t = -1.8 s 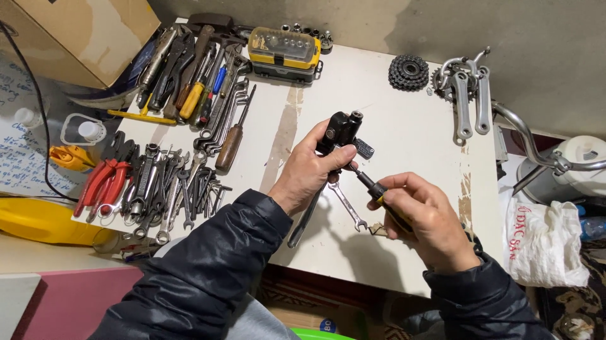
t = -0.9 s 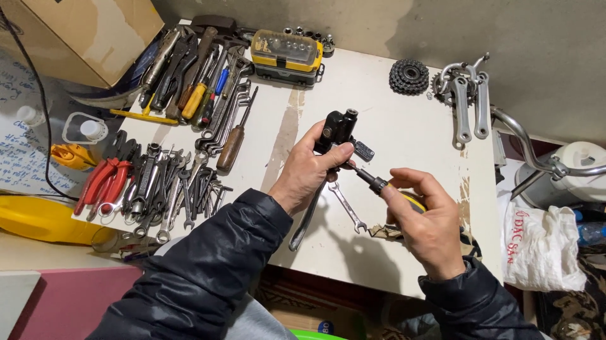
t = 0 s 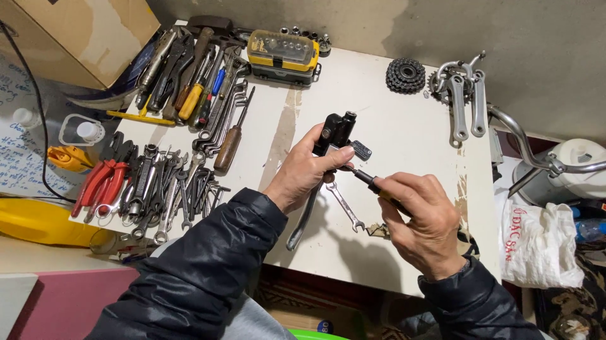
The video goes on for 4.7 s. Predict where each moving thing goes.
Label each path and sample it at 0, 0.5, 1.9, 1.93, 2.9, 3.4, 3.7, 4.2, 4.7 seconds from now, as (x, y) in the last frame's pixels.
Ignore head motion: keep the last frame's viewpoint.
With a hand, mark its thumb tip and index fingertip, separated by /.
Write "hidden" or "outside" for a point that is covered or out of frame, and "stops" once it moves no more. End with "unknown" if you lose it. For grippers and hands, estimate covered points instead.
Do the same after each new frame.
black brake master cylinder with silver lever: (327, 151) (326, 152) (327, 155) (327, 155) (327, 158) (327, 162) (331, 167) stops
small black brake switch: hidden (334, 151) (336, 154) (336, 154) (337, 157) (338, 160) (344, 162) stops
left hand: (353, 150)/(346, 127) (357, 167)/(345, 129) (353, 169)/(343, 137) (352, 169)/(343, 137) (353, 172)/(345, 141) (357, 174)/(346, 146) (353, 137)/(348, 147) (345, 144)/(347, 148) (345, 149)/(344, 150)
right hand: (384, 194)/(376, 183) (391, 192)/(392, 175) (375, 199)/(382, 174) (375, 201)/(381, 174) (368, 199)/(373, 178) (374, 198)/(375, 184) (374, 197)/(377, 180) (371, 199)/(376, 181) (377, 197)/(393, 181)

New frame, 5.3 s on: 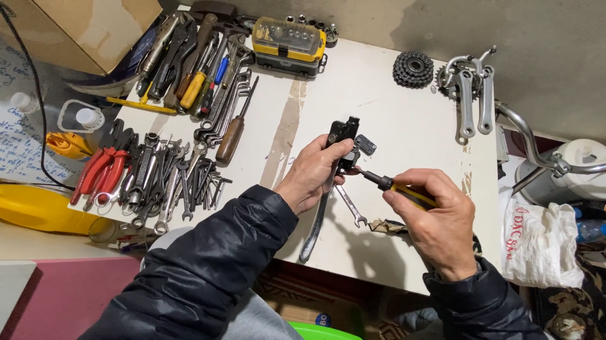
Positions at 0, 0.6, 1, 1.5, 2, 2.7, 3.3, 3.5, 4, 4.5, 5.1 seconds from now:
black brake master cylinder with silver lever: (335, 164) (335, 164) (333, 164) (334, 164) (333, 163) (333, 164) (334, 163) (332, 163) (329, 162) (331, 164) (343, 174)
yellow and black screwdriver: (395, 188) (393, 191) (397, 180) (396, 182) (397, 179) (396, 184) (398, 185) (406, 184) (402, 186) (394, 189) (392, 190)
small black brake switch: (348, 158) (349, 158) (347, 155) (348, 155) (347, 155) (347, 156) (347, 154) (346, 154) (343, 153) (349, 154) (362, 168)
left hand: (351, 140)/(348, 144) (351, 141)/(346, 145) (349, 138)/(344, 143) (348, 138)/(344, 143) (347, 138)/(343, 144) (349, 138)/(344, 144) (349, 137)/(344, 142) (346, 137)/(341, 142) (342, 136)/(339, 142) (342, 136)/(339, 145) (361, 148)/(356, 156)
right hand: (385, 191)/(395, 178) (406, 179)/(405, 172) (399, 180)/(411, 167) (393, 185)/(406, 169) (397, 190)/(411, 168) (394, 188)/(404, 172) (399, 192)/(412, 174) (409, 189)/(418, 172) (398, 188)/(409, 178) (386, 190)/(393, 176) (359, 180)/(371, 151)

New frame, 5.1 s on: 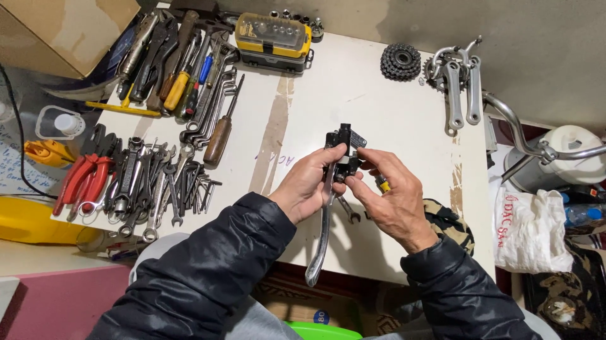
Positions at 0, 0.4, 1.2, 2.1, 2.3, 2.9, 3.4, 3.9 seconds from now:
black brake master cylinder with silver lever: (333, 172) (334, 173) (336, 177) (337, 181) (335, 182) (334, 187) stops
small black brake switch: (351, 165) (353, 165) (358, 168) (360, 173) (361, 174) (360, 181) stops
left hand: (350, 145)/(345, 153) (352, 144)/(345, 155) (356, 146)/(350, 156) (350, 154)/(347, 165) (346, 153)/(342, 165) (350, 153)/(347, 167) stops
right hand: (349, 178)/(360, 148) (350, 179)/(359, 155) (352, 182)/(358, 153) (349, 184)/(357, 158) (350, 184)/(357, 158) (355, 188)/(351, 172) stops

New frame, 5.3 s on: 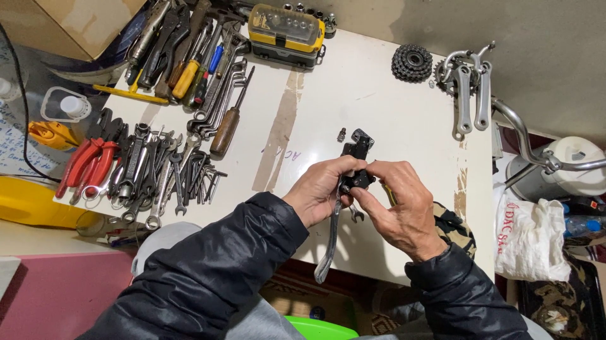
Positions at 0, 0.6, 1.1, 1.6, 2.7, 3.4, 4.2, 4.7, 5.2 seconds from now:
black brake master cylinder with silver lever: (342, 183) (316, 159) (307, 144) stops
small black brake switch: (363, 178) (401, 140) (386, 125) (378, 122) hidden hidden (370, 116) stops
black rectangular reservoir cap: (361, 136) (361, 136) (361, 136) (361, 136) (358, 126) (361, 100) stops
left hand: (365, 163)/(358, 169) (327, 120)/(319, 136) (318, 106)/(310, 122) (318, 103)/(311, 120) (321, 103)/(313, 124) (319, 104)/(314, 121) (323, 104)/(319, 123) stops
right hand: (355, 186)/(362, 170) (399, 148)/(411, 142) (383, 136)/(393, 130) (376, 134)/(385, 127) (355, 133)/(365, 130) (358, 107)/(370, 107) (366, 98)/(370, 113) (374, 98)/(371, 99) (348, 136)/(351, 122)

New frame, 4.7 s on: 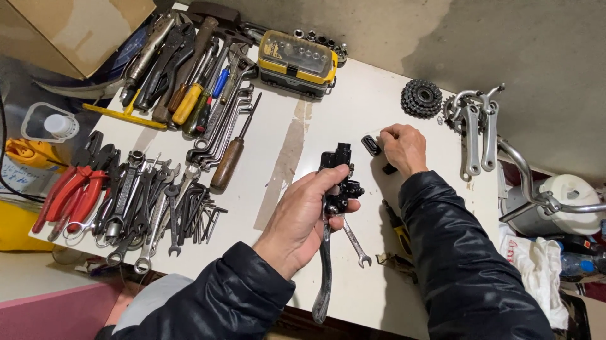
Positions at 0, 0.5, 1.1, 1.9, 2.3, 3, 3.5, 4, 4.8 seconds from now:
black brake master cylinder with silver lever: (329, 204) (330, 203) (331, 204) (336, 204) (339, 206) (340, 206) (341, 207) (342, 203) (367, 204)
small black brake switch: (389, 169) (389, 169) (389, 169) (389, 169) (400, 169) (404, 157) stops
small metal banjo bolt: (351, 169) (351, 169) (370, 156) (391, 141) stops
left hand: (349, 164)/(340, 179) (349, 164)/(343, 179) (351, 164)/(343, 179) (356, 165)/(348, 181) (359, 168)/(350, 184) (360, 169)/(352, 184) (361, 169)/(353, 185) (350, 157)/(355, 176) (357, 167)/(367, 169)
right hand: (385, 134)/(381, 135) (358, 174)/(361, 159) (370, 155)/(379, 142) (393, 145)/(401, 131) (384, 173)/(396, 160) (394, 162)/(404, 151) (400, 158)/(408, 146) (399, 173)/(401, 164) (389, 255)/(368, 238)

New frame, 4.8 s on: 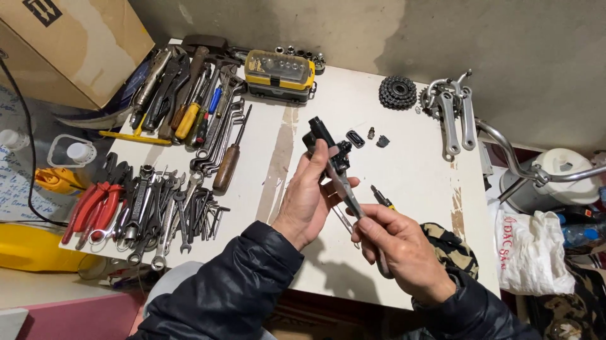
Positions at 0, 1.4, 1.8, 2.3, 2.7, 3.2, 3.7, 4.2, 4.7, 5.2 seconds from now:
black brake master cylinder with silver lever: (338, 178) (372, 194) (383, 193) (388, 185) (391, 178) (389, 180) (389, 183) (388, 186) stops
left hand: (320, 143)/(336, 149) (352, 171)/(347, 165) (355, 176)/(355, 168) (330, 213)/(333, 201) (131, 229)/(132, 219) (166, 205)/(148, 200) (148, 207)/(150, 200) (158, 206)/(155, 199) (163, 214)/(159, 209) (161, 213)/(159, 206)
right hand: (363, 220)/(346, 210) (387, 210)/(367, 186) (401, 211)/(377, 187) (403, 201)/(398, 209) (409, 188)/(398, 205) (404, 192)/(395, 198) (405, 197)/(393, 198) (403, 199)/(391, 199) stops

